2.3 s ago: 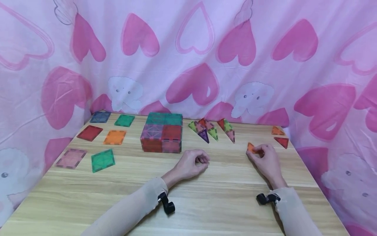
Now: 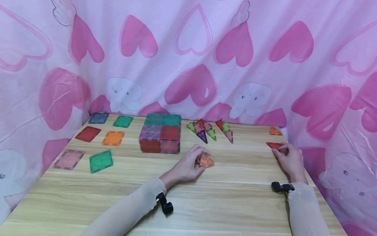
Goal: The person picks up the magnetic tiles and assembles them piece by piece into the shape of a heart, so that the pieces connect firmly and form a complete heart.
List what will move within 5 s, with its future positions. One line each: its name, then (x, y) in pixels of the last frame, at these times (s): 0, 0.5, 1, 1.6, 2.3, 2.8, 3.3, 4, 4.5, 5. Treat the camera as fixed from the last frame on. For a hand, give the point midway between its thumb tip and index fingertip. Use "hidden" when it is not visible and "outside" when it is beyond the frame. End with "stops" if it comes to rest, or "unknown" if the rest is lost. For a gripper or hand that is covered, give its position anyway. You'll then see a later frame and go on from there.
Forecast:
red triangle tile: (274, 146) (272, 149) (265, 149) (226, 159) (219, 161) stops
orange triangle tile: (274, 132) (274, 132) (274, 132) (274, 132) (274, 132) (274, 132) (274, 132) (274, 130) (270, 140) (272, 145)
right hand: (279, 150) (276, 147) (265, 149) (226, 162) (220, 162) (257, 142) (280, 136) (273, 136) (271, 143) (270, 142)

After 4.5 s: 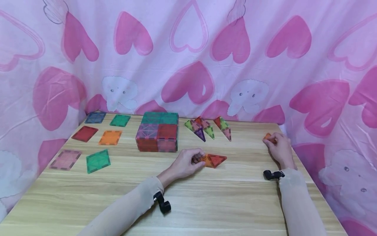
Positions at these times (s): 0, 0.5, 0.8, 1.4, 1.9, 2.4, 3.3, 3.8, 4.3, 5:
orange triangle tile: (208, 161) (207, 161) (207, 162) (208, 161) (207, 161) (210, 171) (209, 180) (208, 180) (208, 180) (201, 184)
red triangle tile: (217, 160) (217, 160) (217, 160) (217, 160) (216, 159) (222, 169) (220, 178) (220, 177) (220, 177) (212, 181)
orange triangle tile: (268, 137) (270, 143) (258, 148) (228, 163) (226, 163) (231, 173) (231, 179) (231, 178) (231, 178) (223, 182)
green square tile: (98, 161) (98, 161) (98, 161) (98, 161) (98, 161) (98, 161) (98, 161) (97, 160) (111, 162) (173, 173)
left hand: (206, 162) (206, 162) (206, 162) (206, 162) (207, 163) (206, 159) (114, 147) (102, 160) (112, 159) (174, 173)
right hand: (269, 140) (268, 139) (256, 149) (227, 167) (227, 167) (233, 176) (233, 183) (233, 182) (233, 182) (224, 186)

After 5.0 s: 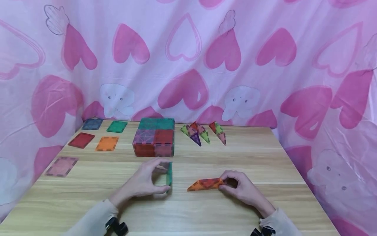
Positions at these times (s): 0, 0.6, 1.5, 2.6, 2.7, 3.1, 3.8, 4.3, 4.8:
green square tile: (170, 176) (190, 174) stops
red-green-pink strip of triangle tiles: (219, 131) (219, 131) (218, 131) (235, 142) (235, 143) (212, 161) (203, 164) stops
left hand: (171, 176) (193, 176) (191, 174) (192, 174) (191, 174) (192, 174) (192, 171) (148, 126) (115, 131)
right hand: (219, 188) (220, 188) (226, 139) (245, 150) (245, 151) (225, 164) (216, 166) stops

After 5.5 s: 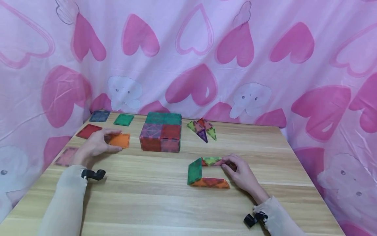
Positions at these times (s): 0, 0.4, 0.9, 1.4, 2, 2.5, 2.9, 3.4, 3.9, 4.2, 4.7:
orange square tile: (119, 140) (114, 120) (177, 138) (213, 166) stops
pink square tile: (66, 157) (66, 157) (66, 157) (66, 157) (66, 157) (66, 157) (66, 157) (71, 156) (88, 158) (91, 159) (111, 146)
left hand: (120, 140) (114, 121) (179, 137) (216, 166) (216, 165) (175, 138) (106, 136) (76, 150) (89, 155) (91, 158) (111, 145)
right hand: (222, 165) (222, 166) (222, 166) (223, 167) (223, 167) (224, 169) (222, 176) stops

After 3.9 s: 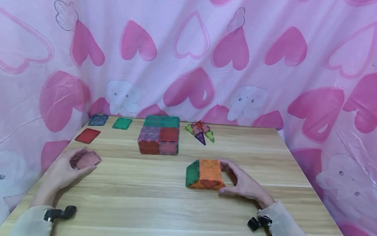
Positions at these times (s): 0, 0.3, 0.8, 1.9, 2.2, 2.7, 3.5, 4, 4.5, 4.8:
red-green-pink strip of triangle tiles: hidden hidden hidden hidden hidden hidden hidden (207, 159) (205, 169) (206, 170)
orange square tile: (210, 170) (210, 170) (210, 170) (210, 170) (210, 170) (206, 169) (208, 167) (208, 173) (205, 184) (205, 184)
pink square tile: (87, 161) (90, 162) (109, 148) (227, 172) (226, 174) (223, 174) (223, 170) (223, 170) hidden hidden
left hand: (88, 158) (90, 161) (109, 148) (230, 167) (226, 168) (194, 174) (194, 173) (196, 170) (198, 173) (186, 150)

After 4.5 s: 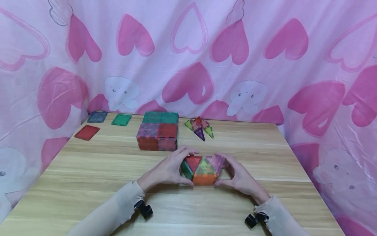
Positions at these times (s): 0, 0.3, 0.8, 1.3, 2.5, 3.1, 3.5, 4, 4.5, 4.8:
green square tile: (187, 170) (187, 171) (185, 170) (160, 166) (141, 152) stops
red-green-pink strip of triangle tiles: (204, 165) (205, 165) (203, 163) (177, 159) (156, 147) stops
orange square tile: (204, 180) (204, 180) (203, 178) (177, 174) (155, 160) stops
green-pink-purple strip of triangle tiles: (195, 128) (195, 128) (195, 128) (195, 128) (194, 128) (194, 127) (196, 133) (210, 157) (219, 176) (219, 178)
left hand: (198, 169) (185, 146) (145, 125) (144, 125) (143, 125) (144, 125) (139, 124) (103, 124) (90, 132) (91, 135)
right hand: (217, 169) (217, 171) (217, 169) (192, 165) (199, 135) (198, 126) (199, 133) (215, 159) (226, 178) (225, 180)

